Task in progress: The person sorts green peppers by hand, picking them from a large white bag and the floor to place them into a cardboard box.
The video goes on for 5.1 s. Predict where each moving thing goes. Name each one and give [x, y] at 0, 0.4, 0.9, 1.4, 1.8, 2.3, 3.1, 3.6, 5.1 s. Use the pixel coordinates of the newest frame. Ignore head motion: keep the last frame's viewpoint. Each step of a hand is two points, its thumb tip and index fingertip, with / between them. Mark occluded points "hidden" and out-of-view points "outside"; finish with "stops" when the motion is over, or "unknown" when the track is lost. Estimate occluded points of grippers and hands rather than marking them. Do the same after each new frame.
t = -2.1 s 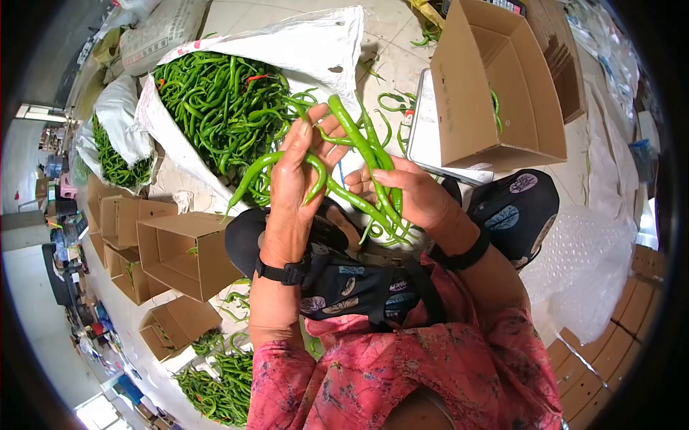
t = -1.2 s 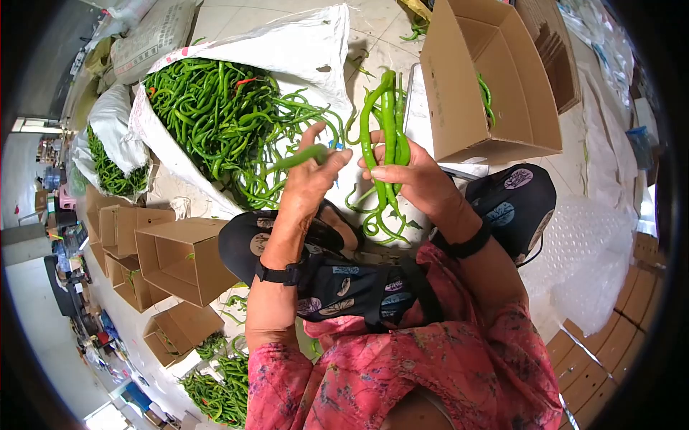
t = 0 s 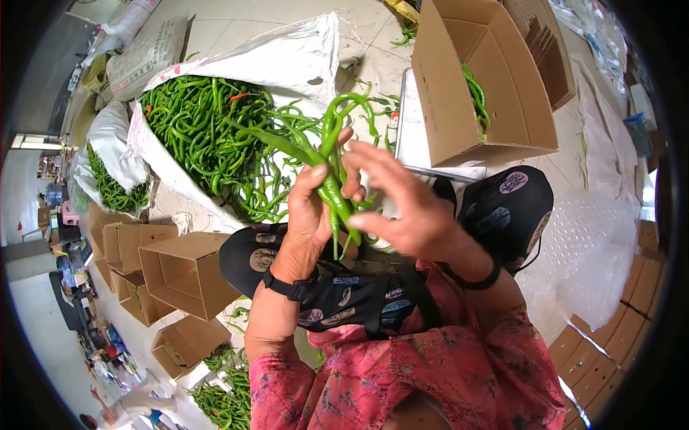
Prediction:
bunch of green peppers: [326, 167] [337, 172] [353, 168] [444, 54] [508, 84] [510, 78] hidden hidden hidden
left hand: [318, 168]/[350, 136] [311, 163]/[365, 136] [336, 155]/[373, 140] [431, 22]/[459, 40] [514, 58]/[497, 67] [289, 85]/[291, 86] [229, 154]/[220, 141] [232, 153]/[230, 133] [231, 155]/[222, 125]
right hand: [358, 222]/[351, 156] [399, 183]/[379, 162] [409, 163]/[392, 136] [473, 248]/[469, 229] [479, 230]/[480, 214] [490, 217]/[476, 197] [376, 186]/[361, 174] [362, 177]/[351, 166] [361, 177]/[344, 162]

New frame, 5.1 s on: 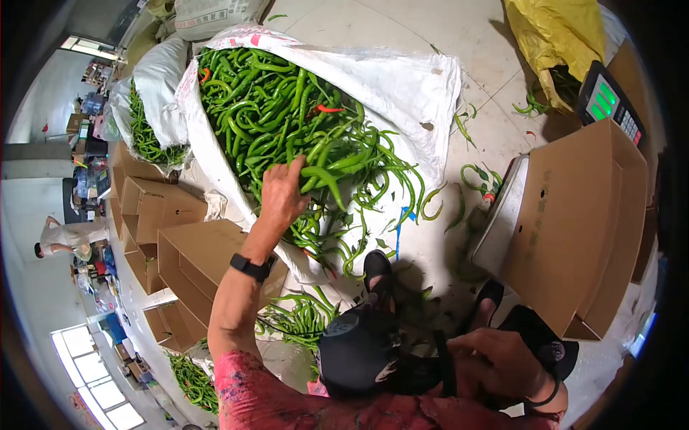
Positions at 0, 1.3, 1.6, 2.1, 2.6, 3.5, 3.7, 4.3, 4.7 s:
bunch of green peppers: [323, 172] [265, 424] [276, 340] [298, 286] [294, 276] [278, 324] [289, 358] [366, 372] [337, 345]
long green pepper: hidden [449, 402] [464, 383] outside [175, 395] hidden hidden hidden hidden
curved green pepper: hidden hidden hidden hidden hidden hidden [367, 392] [486, 392] [546, 359]
long green pepper: hidden hidden hidden hidden hidden hidden [333, 385] [427, 395] [401, 376]
left hand: [301, 196]/[301, 156] outside/[279, 384] [256, 366]/[291, 287] [342, 321]/[346, 312] [314, 328]/[340, 300] [268, 340]/[296, 289] [276, 383]/[317, 317] [346, 404]/[401, 318] [320, 378]/[366, 287]
right hand: [462, 366]/[456, 344] [475, 397]/[501, 370] [464, 404]/[460, 387] outside/[283, 409] [139, 377]/[156, 372] outside [393, 421]/[404, 379] [497, 393]/[472, 373] [573, 340]/[546, 333]

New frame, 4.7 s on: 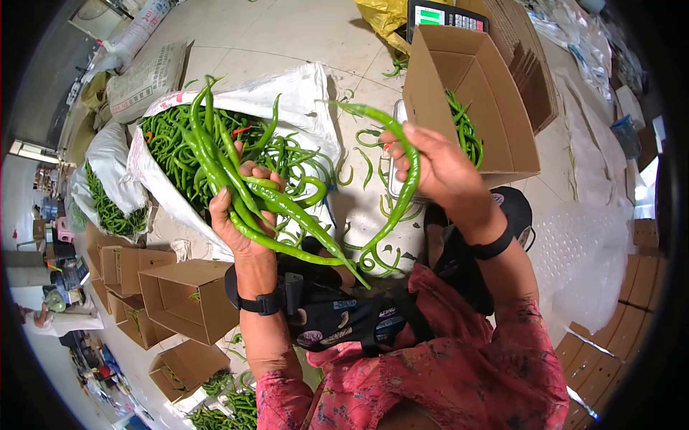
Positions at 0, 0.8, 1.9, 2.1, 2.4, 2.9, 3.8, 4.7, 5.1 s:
bunch of green peppers: [231, 177] [256, 178] [242, 178] [219, 188] [227, 188] [225, 189] [273, 165] [274, 187] [283, 169]
long green pepper: [296, 215] [320, 216] [346, 211] [369, 193] [327, 169] [142, 339] hidden hidden hidden
left hand: [224, 194]/[239, 146] [248, 191]/[261, 140] [225, 176]/[219, 155] [213, 188]/[200, 169] [233, 183]/[224, 177] [238, 193]/[223, 178] [295, 201]/[288, 153] [262, 210]/[273, 130] [302, 189]/[285, 135]
right hand: [411, 124]/[385, 137] [391, 180]/[385, 169] [375, 225]/[355, 235] [401, 220]/[382, 224] [362, 238]/[343, 218] [132, 334]/[119, 303] [285, 164]/[295, 165] [415, 155]/[406, 138] [326, 197]/[333, 168]

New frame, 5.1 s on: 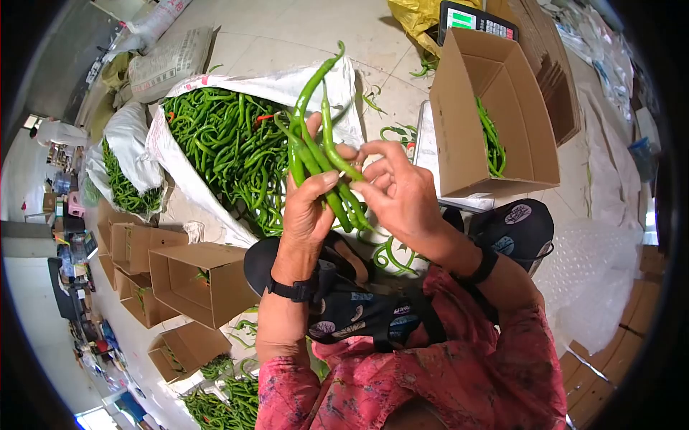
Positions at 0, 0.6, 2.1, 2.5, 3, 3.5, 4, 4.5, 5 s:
bunch of green peppers: [315, 156] [269, 174] [292, 181] [284, 175] [297, 168] [375, 169] [407, 140] [479, 113] [471, 126]
slender green pepper: hidden hidden [430, 124] [400, 150] hidden hidden hidden hidden hidden
left hand: [333, 177]/[318, 122] [263, 176]/[264, 129] [292, 186]/[308, 134] [284, 179]/[297, 131] [273, 153]/[297, 126] [280, 154]/[293, 138] [387, 197]/[385, 156] [341, 166]/[349, 155] [415, 196]/[413, 168]
right hand: [357, 187]/[366, 159] [411, 231]/[415, 219] [411, 158]/[385, 131] [393, 186]/[371, 171] [326, 237]/[331, 206] [384, 181]/[356, 184] [405, 147]/[391, 137] [491, 107]/[467, 95] [496, 108]/[467, 97]

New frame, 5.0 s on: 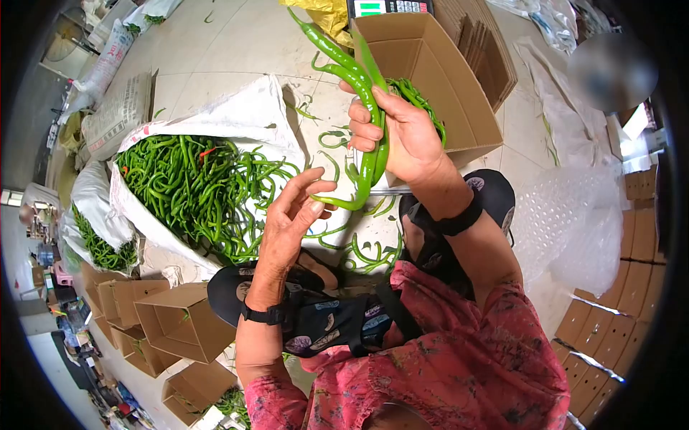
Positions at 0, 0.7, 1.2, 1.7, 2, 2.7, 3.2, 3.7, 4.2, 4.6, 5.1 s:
bunch of green peppers: [368, 113] [457, 82] [382, 121] hidden hidden hidden hidden hidden hidden hidden hidden
left hand: [321, 199]/[320, 172] [254, 191]/[258, 172] [261, 251]/[262, 244] [310, 196]/[312, 179] [313, 200]/[315, 190] [236, 276]/[229, 263] [256, 250]/[243, 244] [318, 242]/[318, 231] [219, 206]/[197, 195] [210, 209]/[202, 196] [205, 208]/[200, 200]
right hand: [382, 87]/[346, 87] [457, 49]/[442, 52] [407, 183]/[389, 184] [347, 184]/[339, 185] [346, 188]/[336, 193] [336, 201]/[330, 207] [332, 206]/[325, 210] [329, 215]/[323, 222] [318, 219]/[315, 225] [306, 214]/[303, 219] [305, 211]/[301, 215]

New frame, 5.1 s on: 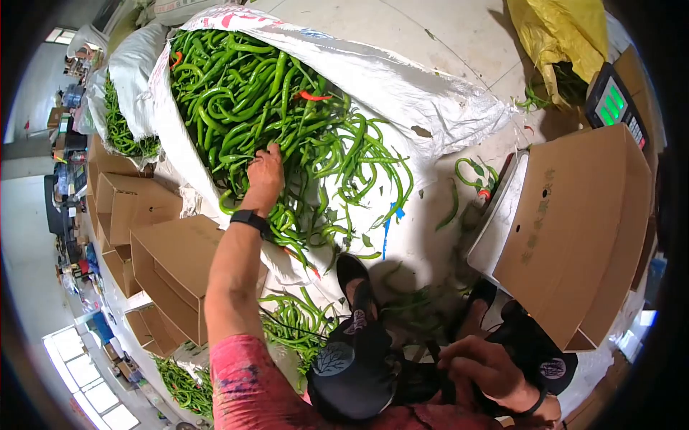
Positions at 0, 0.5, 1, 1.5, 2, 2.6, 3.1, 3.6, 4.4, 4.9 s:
bunch of green peppers: [278, 145] [267, 184] [198, 281] [507, 414] [480, 420] [441, 382] [423, 396] [374, 413] [407, 406] [422, 410]
hooked light green pepper: hidden [284, 184] [142, 217] [562, 369] [528, 406] [522, 377] hidden hidden hidden hidden
pair of green peppers: hidden hidden hidden hidden hidden hidden [502, 365] [535, 349] [636, 305] [588, 376]
left hand: [271, 164]/[269, 149] [256, 226]/[253, 196] [237, 338]/[244, 259] [477, 428]/[497, 402] outside/[500, 400] [454, 379]/[464, 353] [435, 397]/[449, 372] [380, 415]/[391, 389] [381, 413]/[426, 371] [437, 415]/[477, 366]
right hand: [457, 362]/[445, 356] [451, 370]/[438, 364] [473, 367]/[458, 355] outside/[515, 409] outside/[507, 408] [530, 376]/[508, 374] [464, 415]/[471, 386] [571, 337]/[560, 325] unknown

